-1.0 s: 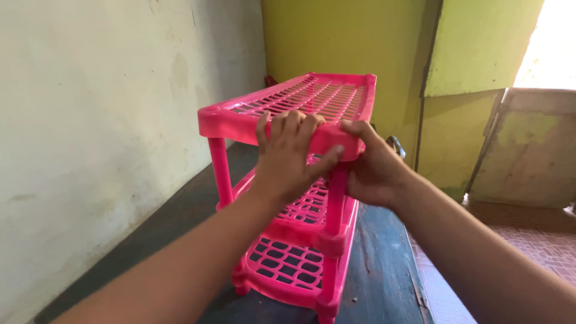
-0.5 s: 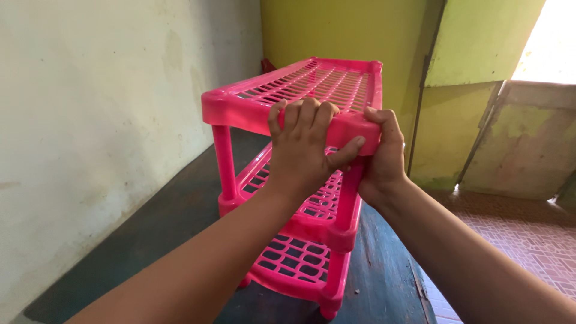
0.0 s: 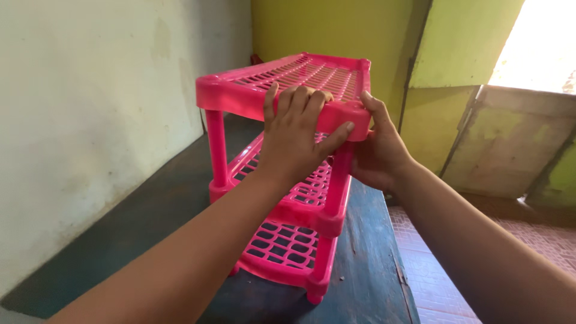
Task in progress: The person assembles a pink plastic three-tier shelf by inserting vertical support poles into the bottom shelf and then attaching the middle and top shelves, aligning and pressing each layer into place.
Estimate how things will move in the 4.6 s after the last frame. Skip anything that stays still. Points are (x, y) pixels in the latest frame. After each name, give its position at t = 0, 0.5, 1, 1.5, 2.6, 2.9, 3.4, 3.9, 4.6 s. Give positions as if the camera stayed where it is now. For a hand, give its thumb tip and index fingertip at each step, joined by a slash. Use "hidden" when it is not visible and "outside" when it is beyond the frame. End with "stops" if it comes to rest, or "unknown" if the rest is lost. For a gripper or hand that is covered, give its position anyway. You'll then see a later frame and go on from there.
pink plastic three-tier shelf: (292, 167) (289, 165) (304, 163) (300, 160) (289, 139) (286, 138) stops
left hand: (351, 127)/(324, 93) (353, 124)/(329, 89) (360, 134)/(324, 104) (346, 140)/(319, 106) (285, 124)/(250, 95) (272, 129)/(243, 107) (352, 164)/(335, 135) (405, 160)/(398, 127) (453, 160)/(444, 132)
right hand: (368, 93)/(324, 109) (369, 98)/(343, 130) (401, 127)/(384, 137) (370, 117)/(359, 123) (333, 91)/(329, 95) (339, 110)/(327, 101) (386, 144)/(368, 123) (426, 141)/(412, 114) (457, 139)/(442, 111)

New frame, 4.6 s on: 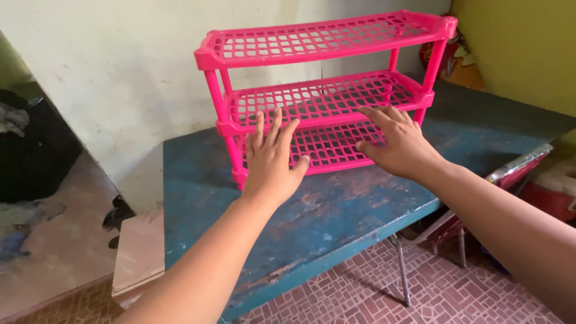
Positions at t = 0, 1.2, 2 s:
left hand: (307, 159)/(295, 119) (287, 146)/(280, 101) (290, 144)/(284, 105)
right hand: (359, 148)/(364, 106) (358, 138)/(372, 87) (376, 99)/(380, 79)

